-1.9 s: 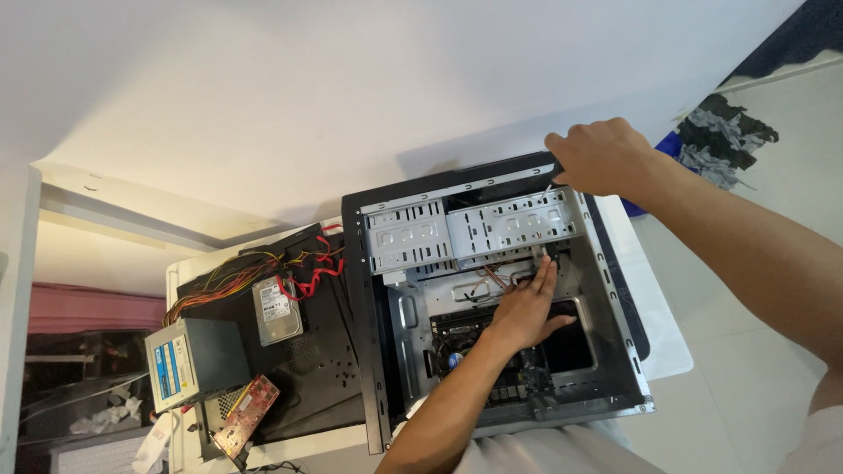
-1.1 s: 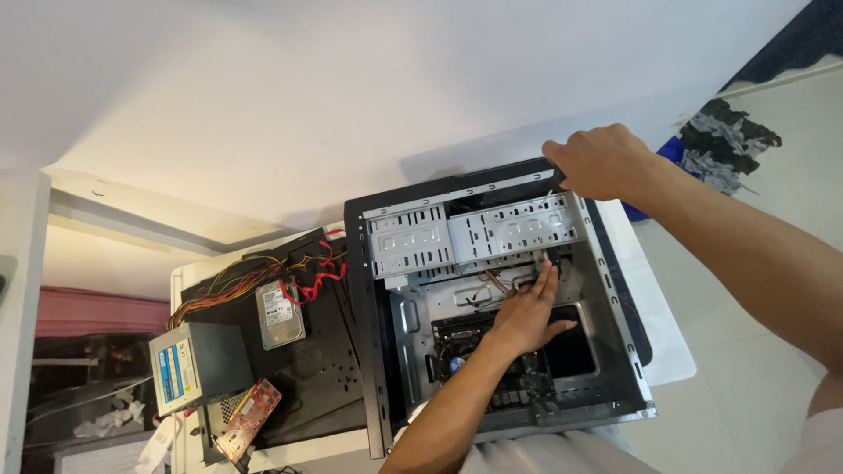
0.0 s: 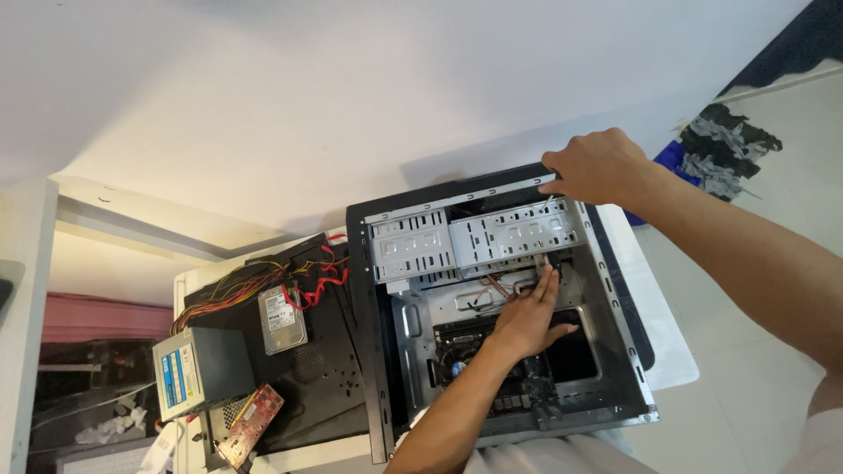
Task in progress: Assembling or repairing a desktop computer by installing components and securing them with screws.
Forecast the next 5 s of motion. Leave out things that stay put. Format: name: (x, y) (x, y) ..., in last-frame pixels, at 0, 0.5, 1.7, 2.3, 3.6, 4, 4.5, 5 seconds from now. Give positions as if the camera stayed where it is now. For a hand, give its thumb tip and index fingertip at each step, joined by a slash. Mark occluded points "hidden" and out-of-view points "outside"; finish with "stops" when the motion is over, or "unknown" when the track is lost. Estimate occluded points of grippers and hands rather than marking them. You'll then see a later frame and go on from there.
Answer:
black-handled screwdriver: (556, 192) (561, 192) (562, 192) (556, 188) (540, 201) (525, 206) (529, 197) (544, 187)
right hand: (554, 192)/(554, 167) (569, 189)/(559, 159) (573, 188)/(576, 157) (565, 185)/(565, 152) (530, 190)/(542, 176) (492, 192)/(526, 215) (498, 170)/(532, 195) (534, 136)/(551, 178)

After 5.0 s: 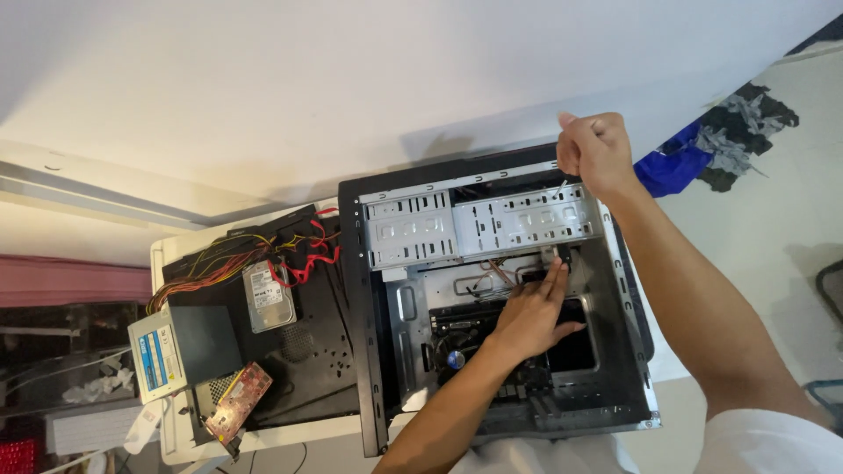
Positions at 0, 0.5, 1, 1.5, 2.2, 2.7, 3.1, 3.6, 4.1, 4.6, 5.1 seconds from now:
left hand: (580, 327)/(565, 267) (571, 276)/(543, 245) stops
right hand: (560, 118)/(576, 170) (591, 175)/(580, 157) (603, 167)/(581, 172) (642, 154)/(636, 175) (595, 185)/(626, 176) (639, 158)/(634, 181) (637, 157)/(622, 187) (630, 158)/(617, 186) (608, 176)/(609, 190) (601, 174)/(606, 188) (597, 176)/(605, 190)

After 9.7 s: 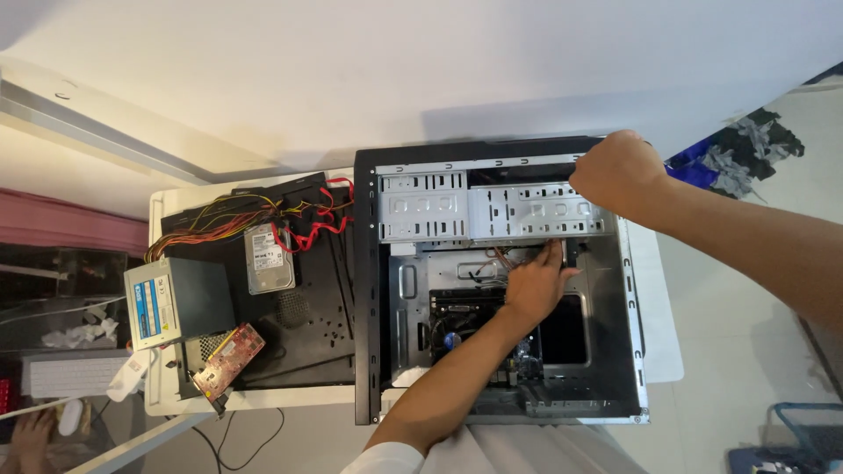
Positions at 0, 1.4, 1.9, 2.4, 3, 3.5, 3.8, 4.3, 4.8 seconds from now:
black-handled screwdriver: (572, 186) (566, 187) (568, 187) (570, 186) (568, 186) (605, 183) (639, 224) (654, 290) (655, 291)
left hand: (581, 271)/(558, 242) (584, 273)/(558, 239) (585, 273)/(560, 241) (583, 272)/(560, 241) (580, 272)/(559, 239) (583, 279)/(556, 243) (537, 290)/(522, 298) (284, 346)/(286, 342) (322, 318)/(318, 316)
right hand: (617, 178)/(620, 190) (613, 184)/(614, 189) (611, 185)/(614, 192) (616, 174)/(616, 180) (611, 176)/(615, 189) (649, 183)/(645, 191) (631, 238)/(657, 222) (626, 281)/(648, 281) (627, 282)/(644, 283)

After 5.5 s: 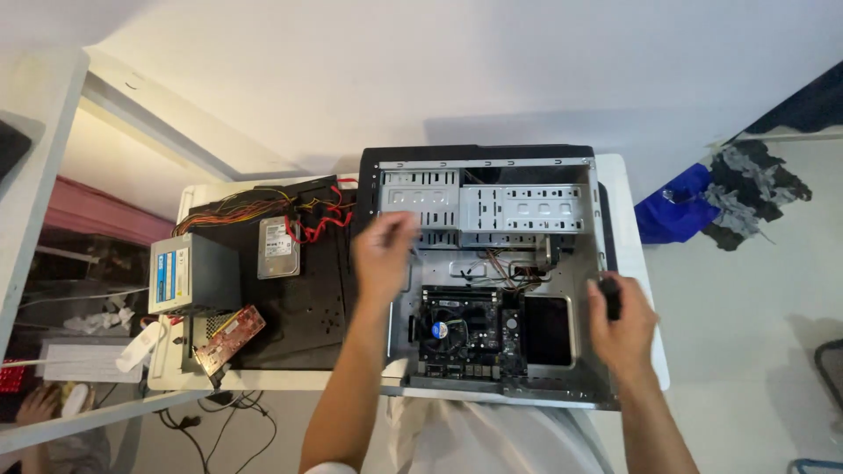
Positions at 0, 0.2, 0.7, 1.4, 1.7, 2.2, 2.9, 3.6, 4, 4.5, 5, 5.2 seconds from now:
black-handled screwdriver: (607, 286) (544, 289) (524, 277) (523, 277) (525, 276) (573, 247) (607, 217) (589, 209) (581, 201) (580, 195) stops
small metal screw: (412, 217) (479, 222) (485, 231) (486, 231) (487, 230) (512, 201) (554, 219) stops
left hand: (412, 219)/(413, 217) (476, 225)/(475, 224) (483, 230)/(485, 230) (483, 230)/(483, 229) (485, 231)/(485, 229) (501, 241)/(502, 234) (551, 308)/(553, 261) stops
right hand: (589, 286)/(598, 277) (531, 294)/(537, 280) (520, 290)/(525, 276) (518, 290)/(522, 278) (519, 290)/(527, 283) (574, 266)/(584, 252) (621, 227)/(628, 210) (599, 214)/(619, 198) (594, 196)/(600, 182) (584, 191)/(602, 167) (580, 191)/(598, 163) (597, 189)/(594, 163)

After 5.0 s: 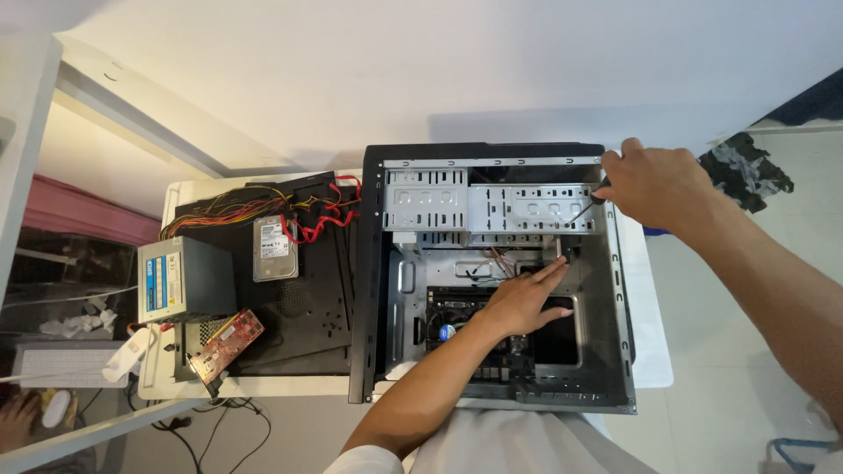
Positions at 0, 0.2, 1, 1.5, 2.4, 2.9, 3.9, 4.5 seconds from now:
right hand: (599, 195)/(616, 165) (616, 192)/(613, 165) (611, 200)/(622, 163) (621, 194)/(617, 160) (607, 201)/(621, 170) (608, 194)/(633, 174) (584, 195)/(618, 173) (596, 193)/(627, 167)

